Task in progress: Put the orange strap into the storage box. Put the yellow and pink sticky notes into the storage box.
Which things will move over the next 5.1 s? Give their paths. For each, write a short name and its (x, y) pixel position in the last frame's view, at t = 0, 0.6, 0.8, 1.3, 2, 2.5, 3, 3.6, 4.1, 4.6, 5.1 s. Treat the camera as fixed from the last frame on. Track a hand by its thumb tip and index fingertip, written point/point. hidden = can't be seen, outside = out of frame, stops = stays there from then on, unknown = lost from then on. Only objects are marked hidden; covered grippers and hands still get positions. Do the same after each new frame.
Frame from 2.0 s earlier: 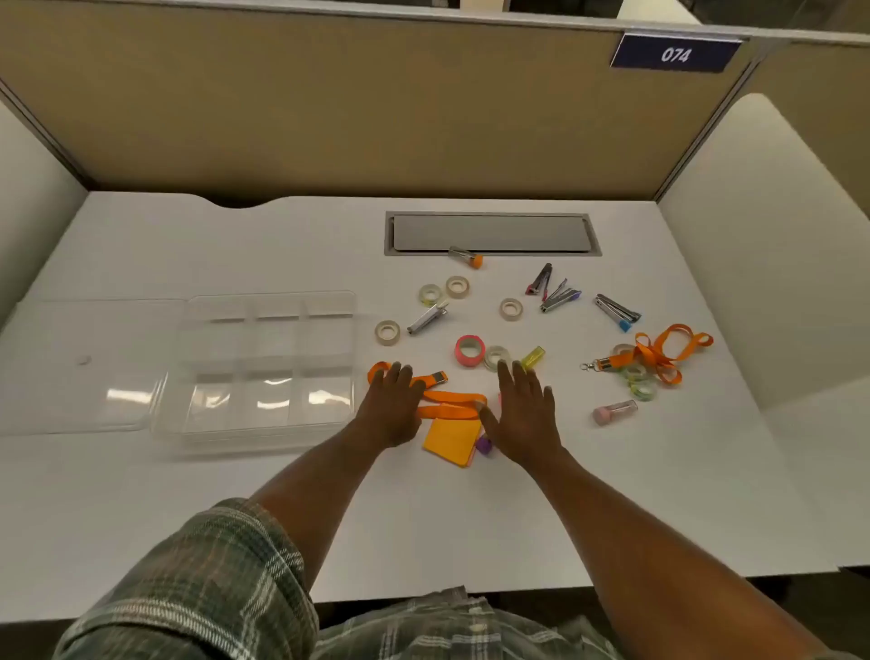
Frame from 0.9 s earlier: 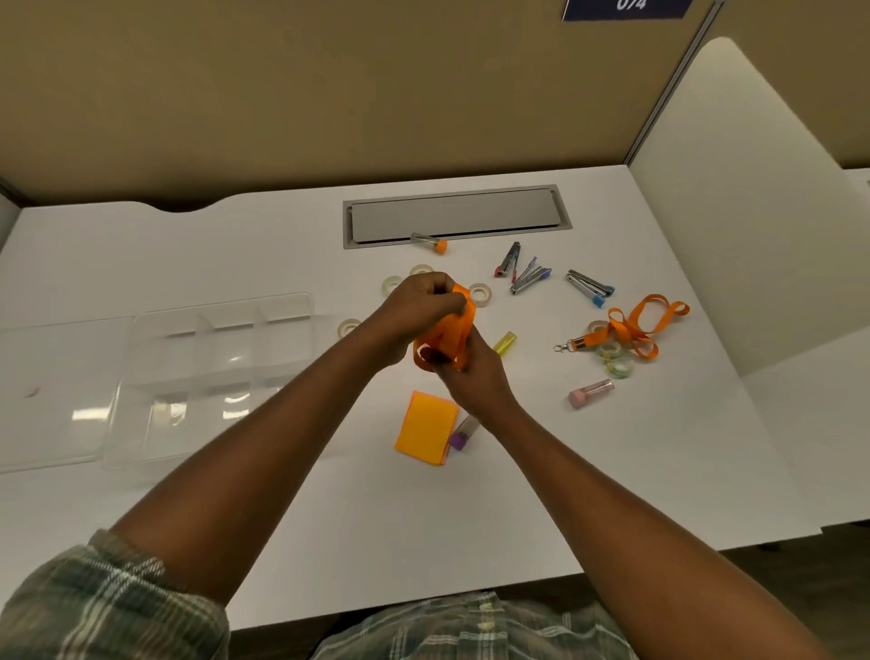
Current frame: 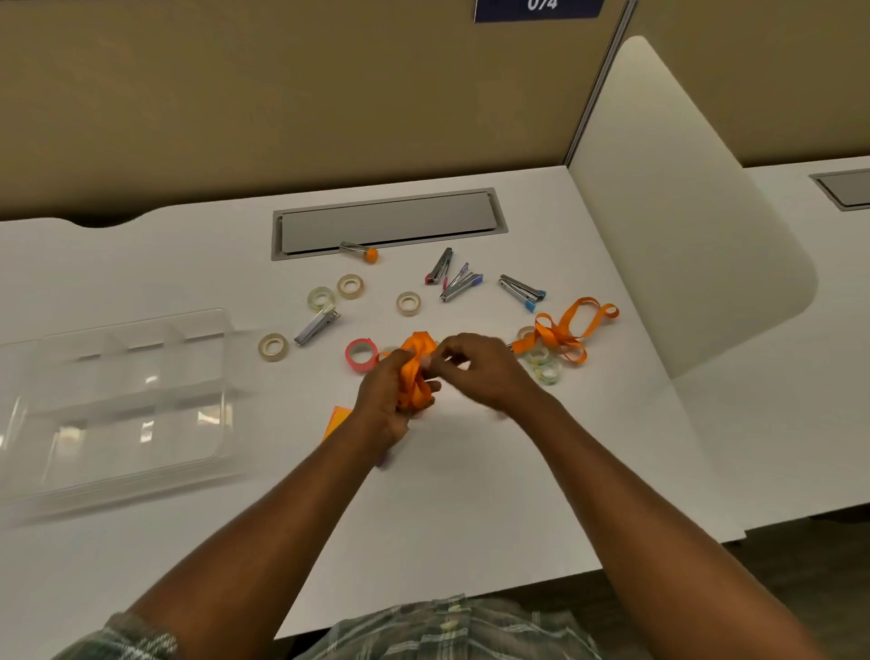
orange lanyard strap: (415, 370) (407, 396) (405, 396) (387, 389) (201, 405) (221, 418) (234, 399) (227, 395) (219, 422) (227, 415) (207, 426)
orange lanyard strap: (564, 331) (562, 316) (551, 301) (489, 287) (209, 362) (204, 401) (208, 380) (226, 383) (227, 395) (227, 407) (211, 418)
yellow sticky note pad: (336, 420) (336, 420) (336, 420) (336, 420) (336, 420) (336, 420) (336, 420) (336, 420) (336, 420) (336, 420) (321, 437)
left hand: (414, 351)/(424, 359) (412, 376)/(418, 384) (410, 376)/(414, 382) (375, 374)/(386, 383) (144, 394)/(143, 398) (155, 400)/(173, 407) (164, 380)/(197, 392) (202, 436)/(215, 426) (199, 380)/(215, 351) (176, 442)/(191, 423) (227, 429)/(228, 406)
right hand: (425, 360)/(433, 365) (553, 314)/(557, 321) (547, 282)/(559, 299) (495, 232)/(467, 249) (189, 341)/(188, 336) (173, 405)/(173, 411) (161, 424)/(146, 433) (200, 441)/(195, 407) (171, 477)/(165, 455) (175, 459)/(189, 428) (308, 440)/(325, 416)

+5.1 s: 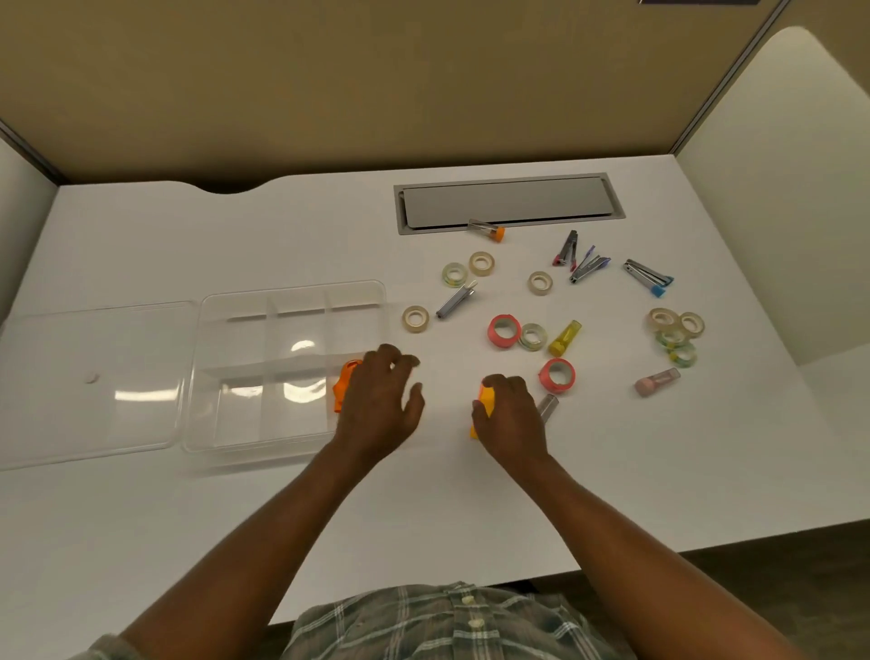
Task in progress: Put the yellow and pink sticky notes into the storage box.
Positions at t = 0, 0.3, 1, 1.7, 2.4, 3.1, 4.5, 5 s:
yellow sticky note pad: (484, 406) (498, 412) (513, 400) (426, 422) (450, 410) (420, 417) (468, 413) (468, 418)
pink sticky note pad: hidden hidden (526, 430) (501, 420) (497, 411) (455, 418) (475, 394) (474, 401)
pink sticky note pad: hidden hidden hidden (543, 417) (543, 417) (503, 425) (498, 385) (493, 393)
left hand: (424, 391)/(419, 370) (496, 421)/(475, 407) (510, 409)/(508, 409) (422, 425)/(413, 415) (447, 402)/(445, 398) (423, 429)/(404, 404) (453, 417)/(450, 401) (446, 421)/(450, 412)
right hand: (482, 406)/(490, 385) (517, 421)/(530, 405) (533, 395)/(528, 388) (505, 423)/(524, 382) (493, 390)/(488, 397) (489, 419)/(501, 387) (488, 414)/(488, 392) (493, 411)/(489, 404)

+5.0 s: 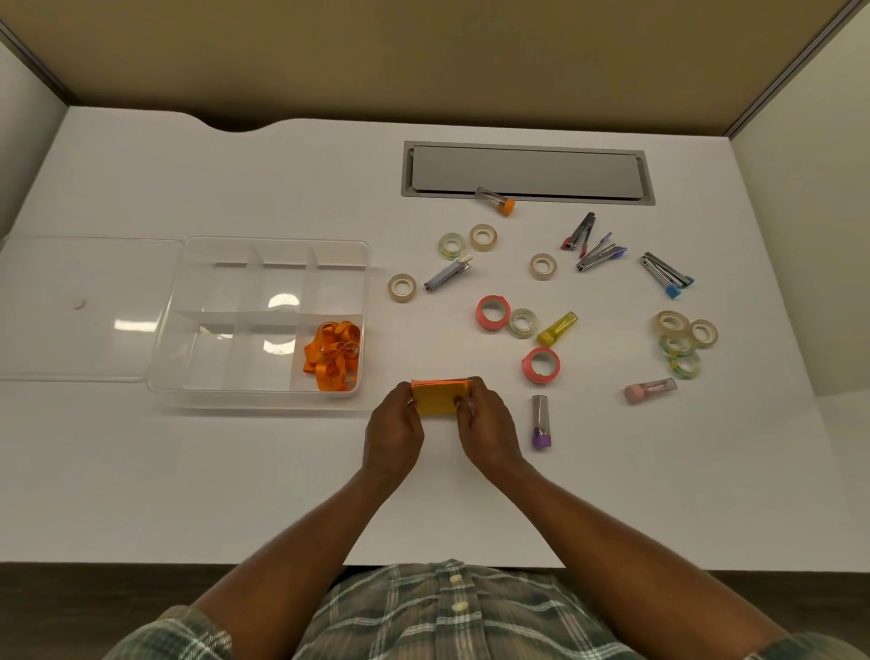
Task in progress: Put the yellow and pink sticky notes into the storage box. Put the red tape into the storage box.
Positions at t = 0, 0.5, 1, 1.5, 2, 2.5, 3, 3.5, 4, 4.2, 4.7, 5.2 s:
yellow sticky note pad: (439, 399) (393, 332) (339, 279) (340, 288) stops
red tape roll: (541, 365) (541, 365) (541, 365) (541, 365) (541, 365) (536, 359) (461, 339) (404, 325) (386, 321) (360, 314) (266, 288) (280, 278)
red tape roll: (493, 313) (493, 313) (493, 313) (493, 313) (493, 313) (493, 313) (493, 313) (489, 307) (471, 310) (459, 292) (300, 276) (285, 271)
left hand: (411, 399)/(417, 391) (360, 330)/(362, 327) (308, 278)/(313, 276) (329, 281)/(321, 271) (390, 313)/(379, 310) (479, 363)/(464, 363) (462, 327)/(470, 347) (437, 351)/(410, 328) (405, 341)/(414, 319) (388, 320)/(399, 289) (250, 282)/(253, 259) (275, 283)/(273, 261)
right hand: (462, 396)/(461, 388) (416, 325)/(418, 319) (357, 333)/(374, 295) (356, 337)/(381, 308) (478, 361)/(504, 338) (527, 366)/(559, 341) (472, 344)/(476, 316) (485, 338)/(481, 316) (450, 313)/(463, 293) (439, 289)/(452, 276) (293, 270)/(306, 265) (272, 274)/(282, 262)

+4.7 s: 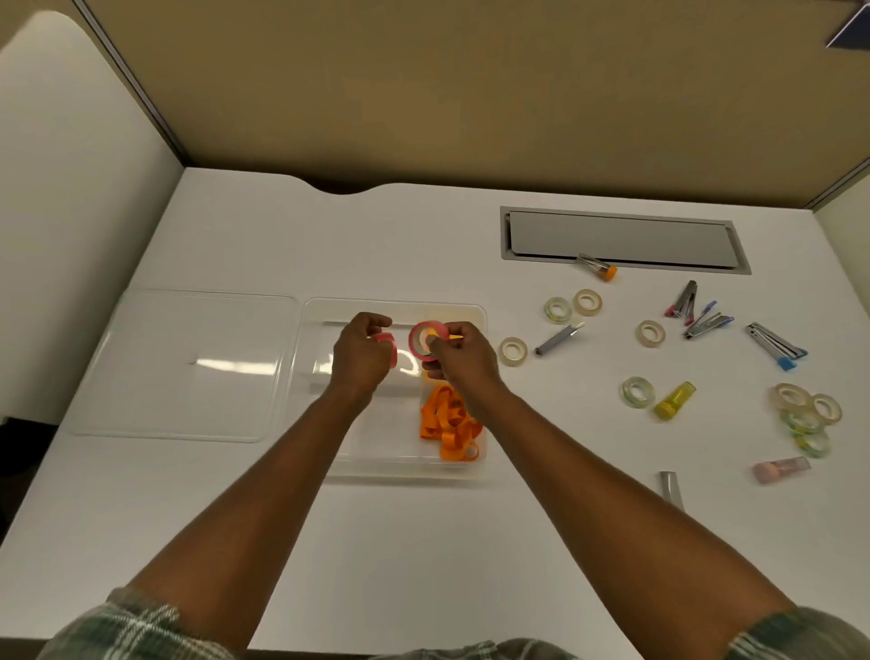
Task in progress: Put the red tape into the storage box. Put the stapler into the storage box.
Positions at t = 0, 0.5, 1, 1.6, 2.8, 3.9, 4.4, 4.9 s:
red tape roll: (428, 340) (408, 334) (412, 360) stops
grey-white mini stapler: (559, 339) (559, 339) (559, 339) (564, 331) (596, 410) (510, 406) (393, 412) (390, 419)
dark blue mini stapler: (707, 323) (707, 323) (707, 323) (707, 323) (702, 322) (616, 374) (413, 404) (409, 408)
left hand: (385, 347)/(386, 323) (405, 347)/(399, 325) (492, 358)/(485, 336) (570, 375)/(561, 337) (605, 419)/(591, 396) (524, 410)/(531, 386) (381, 380)/(392, 388) (369, 361)/(402, 388)
right hand: (432, 337)/(441, 331) (404, 339)/(409, 325) (499, 353)/(502, 342) (660, 480)/(684, 462) (705, 333)/(719, 309) (620, 371)/(603, 365) (411, 396)/(401, 396) unknown

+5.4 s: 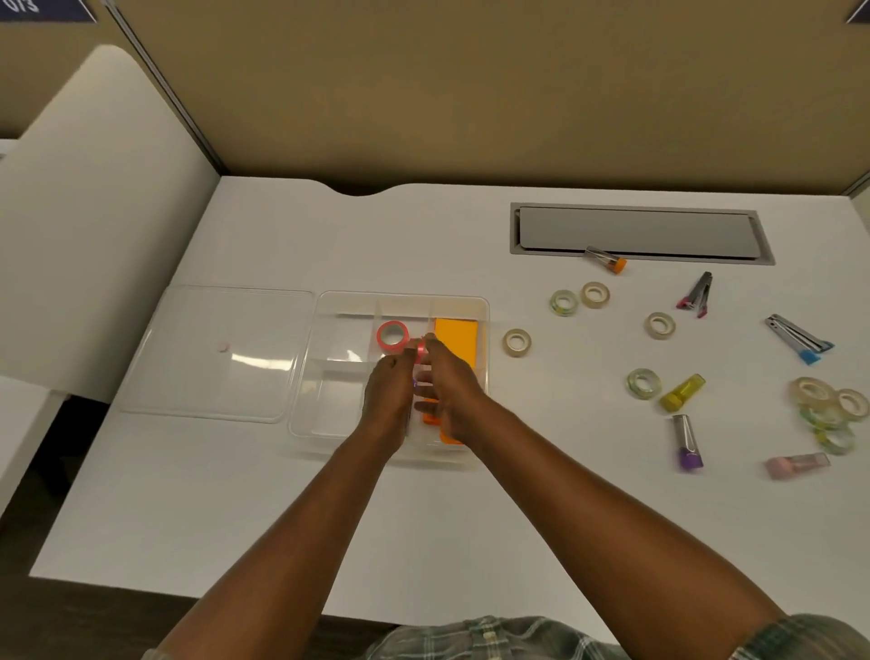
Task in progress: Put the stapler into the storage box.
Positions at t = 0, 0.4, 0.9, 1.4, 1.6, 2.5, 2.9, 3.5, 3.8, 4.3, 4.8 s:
light blue mini stapler: (798, 339) (798, 339) (775, 323) (744, 321) (690, 352) (580, 391) (532, 398) (417, 372) (401, 383) (392, 383) (384, 392)
pink mini stapler: (696, 294) (696, 294) (696, 294) (696, 294) (696, 294) (687, 322) (696, 320) (484, 374) (424, 397) hidden hidden
left hand: (407, 342)/(418, 356) (545, 348)/(549, 354) (676, 363)/(682, 368) (716, 368)/(704, 362) (733, 377)/(715, 312) (652, 398)/(633, 405) (591, 400)/(585, 398) (414, 382)/(414, 358) (385, 401)/(383, 398) (391, 403)/(386, 396) (392, 391)/(356, 368)
right hand: (426, 337)/(413, 355) (569, 333)/(560, 344) (784, 351)/(799, 325) (777, 320)/(783, 322) (729, 335)/(720, 333) (698, 325)/(706, 309) (704, 315)/(687, 315) (477, 371)/(474, 350) (406, 393)/(416, 373) (399, 393)/(406, 359) (470, 401)/(489, 364)

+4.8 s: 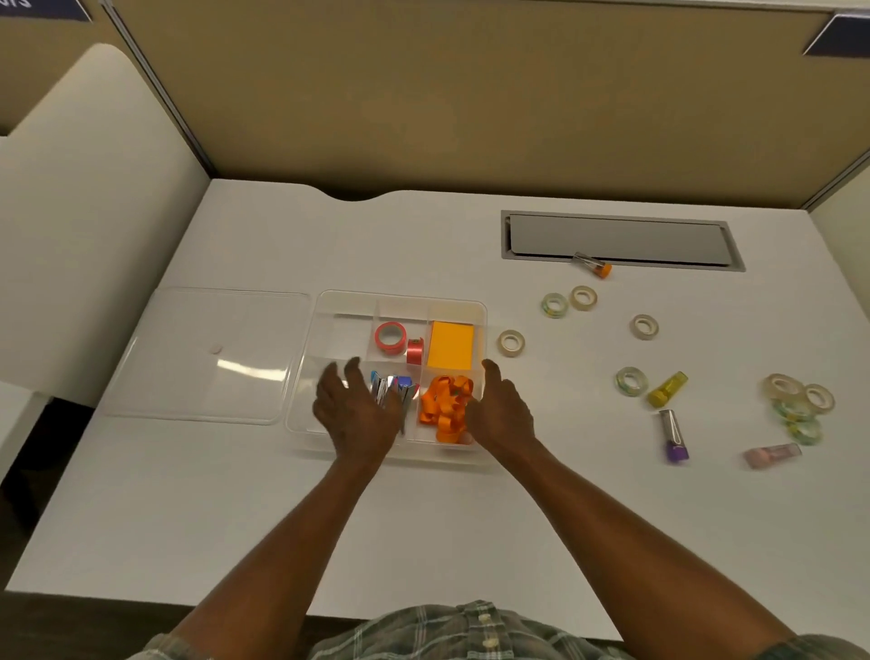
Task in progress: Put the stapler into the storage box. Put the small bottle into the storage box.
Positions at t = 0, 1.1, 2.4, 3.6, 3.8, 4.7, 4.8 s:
small bottle with purple cap: (673, 435) hidden (674, 438) (387, 385) (386, 385) (394, 400) (394, 400)
small bottle with pink cap: (772, 455) (772, 455) (762, 456) (416, 387) (404, 389) (410, 399) (410, 399)
clear plastic storage box: (390, 374) (455, 379) stops
left hand: (394, 389)/(357, 367) (529, 398)/(482, 365) (701, 447)/(698, 444) (390, 377)/(384, 368) (387, 391)/(383, 371) (483, 371)/(470, 354) (511, 366)/(499, 350)
right hand: (469, 399)/(487, 363) (648, 417)/(677, 398) (795, 482)/(774, 461) (416, 390)/(412, 370) (400, 386)/(403, 371) (496, 356)/(492, 354) (533, 352)/(530, 350)

